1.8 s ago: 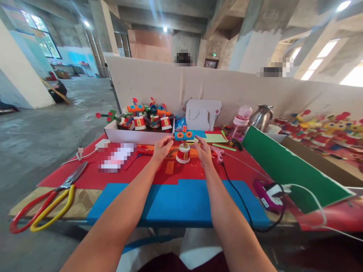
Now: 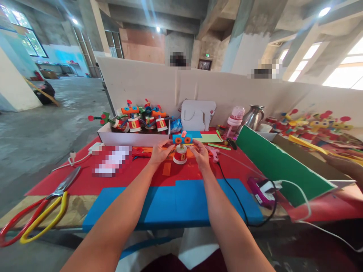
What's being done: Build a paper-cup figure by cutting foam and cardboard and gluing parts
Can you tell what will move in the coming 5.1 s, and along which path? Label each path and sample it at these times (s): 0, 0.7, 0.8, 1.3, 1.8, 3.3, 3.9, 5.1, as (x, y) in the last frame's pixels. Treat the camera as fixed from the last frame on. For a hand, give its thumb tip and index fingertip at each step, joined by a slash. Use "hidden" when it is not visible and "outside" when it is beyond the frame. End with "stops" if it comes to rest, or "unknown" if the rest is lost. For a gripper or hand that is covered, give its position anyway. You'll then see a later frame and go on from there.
left hand: (174, 145)/(174, 144) (156, 138)/(157, 136) (158, 138)/(160, 137) (178, 156)/(175, 153) (179, 153)/(175, 152) (145, 138)/(149, 137) (161, 150)/(161, 152) (159, 150)/(161, 150)
right hand: (190, 146)/(190, 141) (202, 144)/(200, 146) (199, 145)/(198, 148) (180, 160)/(183, 158) (179, 156)/(186, 155) (153, 183)/(154, 183) (153, 182)/(156, 184) (161, 163)/(164, 168)

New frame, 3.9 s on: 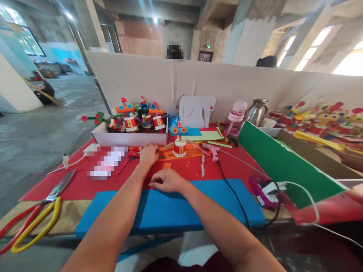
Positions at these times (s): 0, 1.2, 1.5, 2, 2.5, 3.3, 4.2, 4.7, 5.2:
small orange foam rectangle: (167, 166) (167, 166) (167, 166) (167, 166) (167, 166) (167, 166) (170, 156) (171, 150) (169, 150)
left hand: (158, 150)/(159, 151) (155, 150)/(158, 150) (152, 149)/(155, 149) (154, 148)/(155, 150) (152, 148)/(153, 150) (148, 147)/(150, 147) (165, 169)/(169, 168) (173, 154)/(169, 156) (172, 152)/(173, 151)
right hand: (149, 185)/(152, 186) (157, 165)/(160, 170) (162, 167)/(165, 172) (161, 168)/(166, 172) (161, 170)/(164, 174) (153, 182)/(157, 188) (154, 177)/(159, 184) (173, 153)/(175, 150) (174, 156)/(172, 149)

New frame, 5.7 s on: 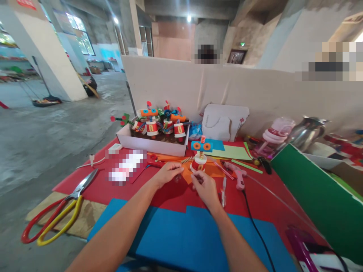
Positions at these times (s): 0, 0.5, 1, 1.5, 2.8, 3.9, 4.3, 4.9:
cut cardboard sheet, brown with a white side: (217, 126) (217, 126) (217, 126) (217, 126) (215, 130) (185, 109) (161, 225) (190, 234)
small orange foam rectangle: (187, 175) (181, 193) stops
left hand: (187, 168)/(180, 175) (180, 179)/(182, 181) (181, 185)/(184, 187) (182, 141)/(181, 145) (201, 128)/(203, 127) (165, 119)/(160, 118) (132, 180)/(138, 180) (153, 208)/(163, 210)
right hand: (192, 174)/(192, 179) (180, 184)/(180, 191) (182, 184)/(184, 195) (181, 188)/(183, 200) (170, 191)/(182, 199) (187, 181)/(181, 192) (181, 177)/(169, 195) (204, 233)/(191, 226)

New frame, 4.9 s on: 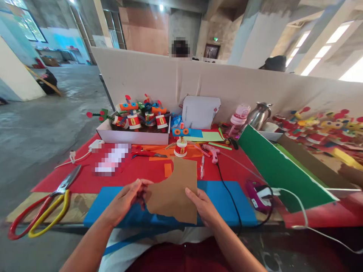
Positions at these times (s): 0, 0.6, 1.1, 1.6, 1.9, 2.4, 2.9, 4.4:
cut cardboard sheet, brown with a white side: (176, 191) (170, 192) (170, 192) (162, 188) (169, 187) (166, 183) (176, 182) (170, 175)
white and clear pen: (202, 167) (202, 167) (208, 161) stops
left hand: (144, 178)/(153, 183) (154, 194)/(152, 187) (154, 193)/(153, 188) (145, 188)/(145, 182) (153, 186)/(153, 180) (149, 183)/(149, 178) (160, 182)/(159, 179) (112, 169)/(111, 167)
right hand: (186, 188)/(177, 189) (195, 184)/(189, 180) (208, 173)/(206, 169) (196, 173)/(195, 168) (197, 167)/(193, 166) (193, 181)/(191, 184) (209, 184)/(203, 181) (184, 176)/(179, 174)

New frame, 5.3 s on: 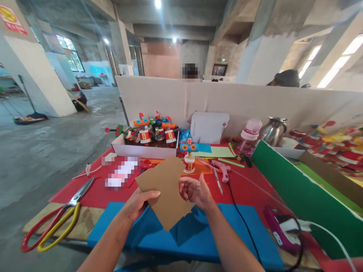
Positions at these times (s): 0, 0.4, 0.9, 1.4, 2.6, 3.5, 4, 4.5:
cut cardboard sheet, brown with a white side: (164, 192) (175, 209) (160, 212) (173, 186) (182, 188) (173, 192) stops
left hand: (162, 191)/(163, 181) (165, 195)/(166, 193) (146, 196)/(147, 188) (173, 199)/(171, 196) (160, 177)/(160, 182) (150, 121)/(151, 123) (150, 120)/(153, 119) (140, 125)/(143, 123)
right hand: (198, 173)/(179, 182) (182, 182)/(179, 180) (185, 182)/(175, 191) (181, 189)/(176, 183) (183, 193)/(178, 184) (178, 196)/(171, 185) stops

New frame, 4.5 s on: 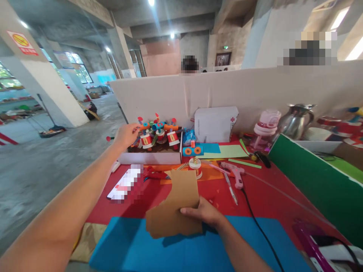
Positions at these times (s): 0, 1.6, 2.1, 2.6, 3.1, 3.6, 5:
cut cardboard sheet, brown with a white side: (178, 206) (181, 214) (181, 214) (181, 220) (179, 219) stops
left hand: (138, 130)/(142, 128) (176, 135)/(174, 137) (176, 138)/(173, 137) (172, 147)/(171, 146) (140, 158)/(148, 157) (170, 133)/(162, 126) (153, 130)/(157, 130)
right hand: (181, 211)/(176, 198) (191, 223)/(176, 206) (189, 225)/(176, 207) (189, 224)/(176, 206) (187, 224)/(178, 208) (188, 223)/(177, 206) (188, 221)/(177, 206)

